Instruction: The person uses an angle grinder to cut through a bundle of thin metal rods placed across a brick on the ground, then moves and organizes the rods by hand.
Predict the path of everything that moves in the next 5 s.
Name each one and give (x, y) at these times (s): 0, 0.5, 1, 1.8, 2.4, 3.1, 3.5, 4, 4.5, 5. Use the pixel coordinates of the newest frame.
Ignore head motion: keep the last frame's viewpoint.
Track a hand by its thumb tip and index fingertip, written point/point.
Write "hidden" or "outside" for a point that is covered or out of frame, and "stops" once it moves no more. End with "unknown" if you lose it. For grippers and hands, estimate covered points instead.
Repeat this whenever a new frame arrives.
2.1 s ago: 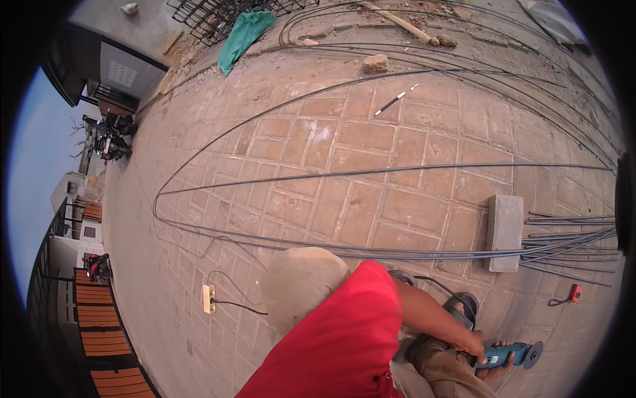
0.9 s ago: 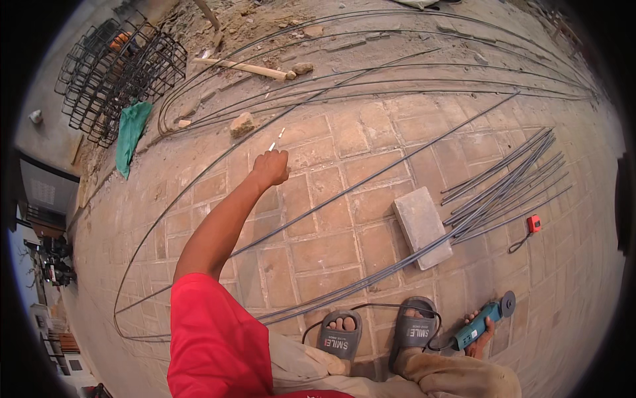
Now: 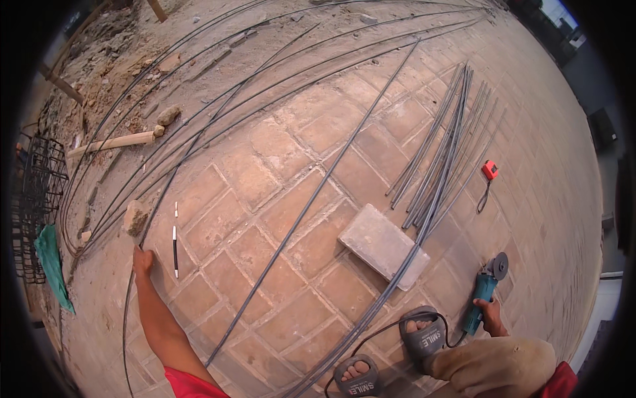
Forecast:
teal angle grinder: (483, 294) (483, 295) (485, 297) (492, 300) (541, 307) stops
long bent steel rod: (149, 221) (172, 229) (192, 247) (233, 276) (213, 282) (222, 328) (163, 290) (204, 328) (305, 351) (295, 290)
left hand: (148, 253)/(134, 243) (159, 259)/(156, 261) (177, 283)/(175, 286) (227, 304)/(208, 301) (191, 305)/(186, 311) (187, 321)/(183, 326) (141, 346)/(141, 353) (159, 361)/(158, 365) (205, 321)/(201, 325) (227, 311)/(224, 314)
right hand: (477, 302)/(480, 295) (475, 303)/(478, 299) (473, 303)/(477, 297) (470, 300)/(475, 293) (497, 257)/(510, 249) (252, 189)/(269, 170) (221, 188)/(253, 161) (238, 216)/(277, 168) (294, 201)/(301, 186) (311, 198)/(308, 192)

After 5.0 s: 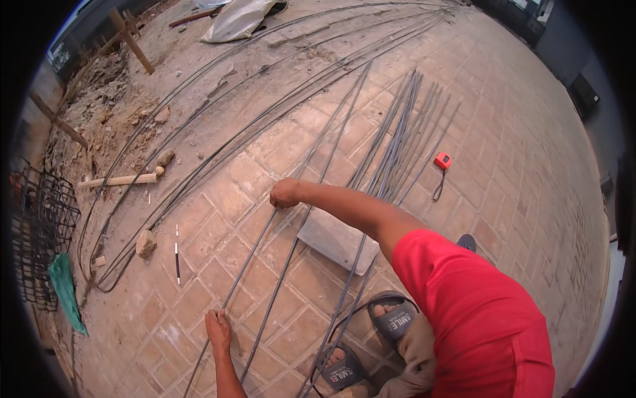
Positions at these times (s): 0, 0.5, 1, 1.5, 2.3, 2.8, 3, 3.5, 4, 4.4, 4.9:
long bent steel rod: (248, 259) (255, 264) (272, 262) (273, 247) (299, 260) (326, 264) (321, 262) (308, 254) (304, 253) (313, 244) (313, 248)
long bent steel rod: (283, 269) (283, 269) (286, 268) (279, 252) (304, 263) (332, 268) (333, 268) (314, 257) (316, 260) (320, 249) (320, 253)
short straight steel rod: hidden hidden hidden hidden (438, 158) (438, 158) (438, 158) (438, 158) (438, 158) (438, 158) (426, 169)
left hand: (222, 311)/(220, 315) (229, 315)/(223, 316) (271, 330)/(239, 310) (251, 324)/(231, 305) (261, 346)/(250, 323) (288, 348)/(273, 324) (288, 346)/(269, 324) (274, 326)/(269, 320) (291, 310)/(273, 305) (289, 297)/(280, 301) (290, 297)/(282, 301)
right hand: (282, 212)/(280, 208) (293, 212)/(290, 204) (307, 212)/(305, 205) (306, 193)/(304, 191) (345, 188)/(340, 187) (365, 209)/(364, 207) (362, 209)/(361, 206) (355, 187)/(352, 187) (350, 190)/(343, 191) (362, 186)/(353, 183) (414, 175)/(417, 180)

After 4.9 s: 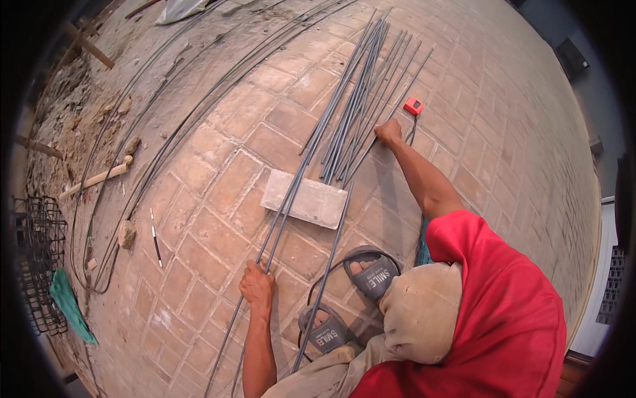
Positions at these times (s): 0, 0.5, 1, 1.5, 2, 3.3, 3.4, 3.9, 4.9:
long bent steel rod: (279, 211) (279, 211) (280, 212) (274, 215) (270, 210) (266, 205) (264, 206) (263, 199) (275, 214)
short straight steel rod: (391, 117) (380, 107) (351, 101) (334, 97) (328, 97) (332, 96) (330, 96) stops
left hand: (263, 264)/(255, 269) (261, 267)/(254, 271) (264, 266)/(256, 270) (268, 271)/(252, 274) (251, 260)/(247, 272) (244, 254)/(240, 267) (244, 257)/(240, 269) (242, 248)/(239, 262) (270, 255)/(259, 266)
right hand: (380, 125)/(384, 130) (380, 97)/(378, 102) (350, 88)/(345, 94) (336, 88)/(329, 95) (330, 87)/(330, 95) (329, 87)/(330, 94) (328, 86)/(329, 94) (324, 85)/(326, 93) (325, 81)/(331, 89)

